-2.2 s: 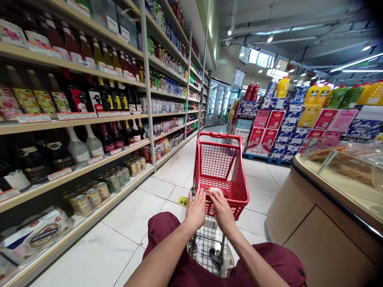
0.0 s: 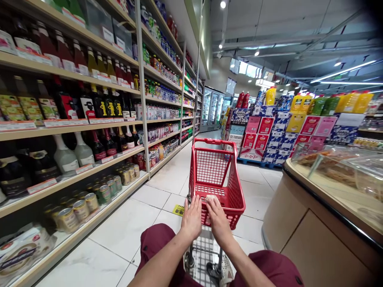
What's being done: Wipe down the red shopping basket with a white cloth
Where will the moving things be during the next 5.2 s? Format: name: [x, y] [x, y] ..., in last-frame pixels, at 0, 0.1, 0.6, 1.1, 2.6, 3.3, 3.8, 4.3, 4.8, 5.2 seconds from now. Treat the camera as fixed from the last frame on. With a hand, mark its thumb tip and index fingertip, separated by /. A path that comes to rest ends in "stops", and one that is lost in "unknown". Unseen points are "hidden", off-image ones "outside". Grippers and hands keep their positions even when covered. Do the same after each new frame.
red shopping basket cart: [215, 182] [215, 182] [215, 182] [215, 182] [215, 182] [214, 183] [215, 184] [215, 188] [214, 202] [202, 186]
crumpled white cloth: [210, 199] [220, 197] [229, 200] [204, 198] [215, 200] [216, 200] [238, 196] [244, 205] [250, 214] [232, 195]
left hand: [201, 218]/[201, 199] [200, 218]/[201, 199] [204, 223]/[206, 202] [196, 216]/[196, 198] [205, 222]/[207, 202] [203, 220]/[204, 200] [201, 219]/[202, 199] [208, 223]/[210, 210] [197, 203]/[203, 187] [186, 198]/[191, 183]
right hand: [221, 213]/[214, 201] [225, 212]/[218, 199] [229, 213]/[225, 198] [212, 214]/[207, 202] [225, 217]/[219, 206] [226, 215]/[220, 202] [236, 214]/[231, 200] unknown

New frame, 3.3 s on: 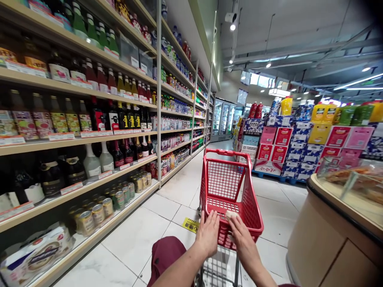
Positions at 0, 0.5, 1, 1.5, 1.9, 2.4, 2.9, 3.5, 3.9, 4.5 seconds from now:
red shopping basket cart: [229, 196] [230, 197] [229, 202] [229, 217] [216, 199] [218, 199] [222, 199] [216, 206] [219, 206] [222, 202]
crumpled white cloth: [231, 215] [256, 213] [263, 224] [271, 236] [248, 212] [228, 201] [241, 202] [191, 187] [220, 199] [253, 208]
left hand: [217, 236]/[218, 214] [215, 234]/[216, 212] [223, 241]/[224, 226] [211, 216]/[217, 200] [199, 210]/[204, 194] [208, 214]/[210, 195] [212, 215]/[217, 196] [175, 197]/[180, 181] [183, 205]/[191, 188] [205, 215]/[213, 198]
right hand: [243, 233]/[236, 218] [255, 233]/[248, 217] unknown

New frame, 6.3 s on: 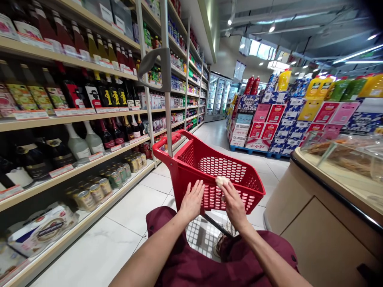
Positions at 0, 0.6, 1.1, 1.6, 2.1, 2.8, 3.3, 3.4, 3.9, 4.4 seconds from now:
crumpled white cloth: [221, 182] [203, 196] [186, 168] [167, 185] [188, 179] [220, 183] [228, 195] [232, 199] [252, 193] [257, 204]
left hand: [200, 202]/[204, 188] [185, 199]/[189, 183] [171, 198]/[175, 179] [156, 193]/[158, 173] [171, 193]/[176, 174] [200, 198]/[206, 182] [216, 203]/[223, 189] [220, 205]/[226, 191] [231, 207]/[238, 194] [226, 207]/[233, 194]
right hand: [226, 203]/[220, 192] [211, 200]/[200, 191] [194, 191]/[186, 182] [173, 188]/[163, 183] [195, 192]/[187, 183] [226, 202]/[219, 191] [237, 206]/[227, 196] [240, 208]/[230, 198] [256, 211]/[249, 198] [261, 219]/[252, 205]

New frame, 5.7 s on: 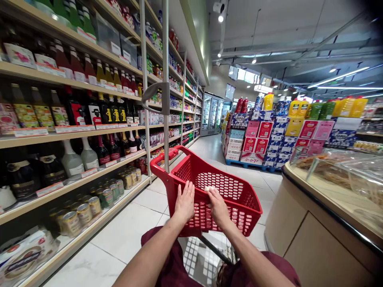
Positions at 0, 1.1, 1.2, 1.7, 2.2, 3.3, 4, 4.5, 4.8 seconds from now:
red shopping basket cart: [207, 193] [208, 196] [210, 197] [215, 200] [217, 203] [214, 198] [215, 191] stops
crumpled white cloth: [209, 190] [222, 194] [237, 198] [199, 186] [187, 153] [183, 199] [224, 187] [262, 217] [257, 221]
left hand: [193, 204]/[194, 186] [198, 209]/[199, 190] [201, 211]/[202, 192] [174, 192]/[174, 174] [170, 195]/[176, 176] [170, 199]/[175, 181] [207, 203]/[211, 187] [219, 214]/[228, 199] [223, 222]/[232, 206]
right hand: [219, 204]/[209, 191] [228, 208]/[219, 194] [237, 208]/[230, 193] [205, 195]/[198, 183] [197, 165]/[192, 153] [194, 209]/[184, 202] [237, 203]/[229, 189] [268, 228]/[260, 214] [268, 231]/[257, 214]

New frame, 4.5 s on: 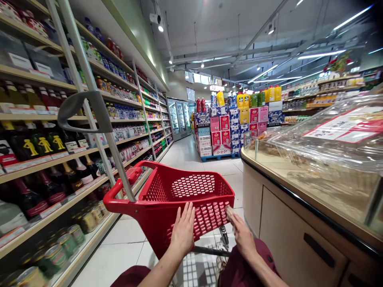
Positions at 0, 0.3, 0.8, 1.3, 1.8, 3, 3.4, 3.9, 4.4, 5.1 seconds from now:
crumpled white cloth: [229, 211] [226, 218] [216, 199] [211, 211] [206, 220] [180, 206] [171, 202] [148, 224] [193, 196] [211, 188]
left hand: [188, 228]/[194, 207] [193, 235]/[200, 213] [194, 233]/[198, 210] [189, 238]/[195, 213] [182, 235]/[188, 212] [170, 236]/[173, 214] [156, 233]/[159, 209] [130, 242]/[131, 217] [144, 219]/[148, 198] [167, 216]/[170, 198]
right hand: [236, 221]/[227, 209] [236, 224]/[224, 211] [225, 221]/[217, 208] [219, 225]/[208, 213] [213, 228]/[202, 216] [192, 225]/[182, 214] [183, 221]/[172, 212] [157, 227]/[143, 221] [187, 199]/[179, 195] [221, 202]/[211, 191]

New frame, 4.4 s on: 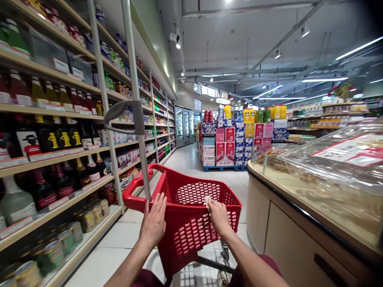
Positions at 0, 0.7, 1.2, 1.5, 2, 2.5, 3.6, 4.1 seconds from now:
crumpled white cloth: [208, 201] [224, 195] [238, 222] [244, 206] [231, 228] [222, 202] [197, 209] [182, 217]
left hand: [162, 217]/[167, 197] [182, 217]/[184, 201] [188, 217]/[188, 202] [197, 223]/[200, 205] [209, 235]/[213, 215] [207, 234]/[210, 214] [183, 233]/[185, 213] [157, 237]/[159, 213]
right hand: [202, 203]/[194, 199] [233, 210]/[223, 198] [244, 230]/[235, 220] [249, 222]/[241, 211] [237, 226]/[228, 218] [230, 222]/[223, 212] [206, 225]/[196, 218] [192, 227]/[180, 220]

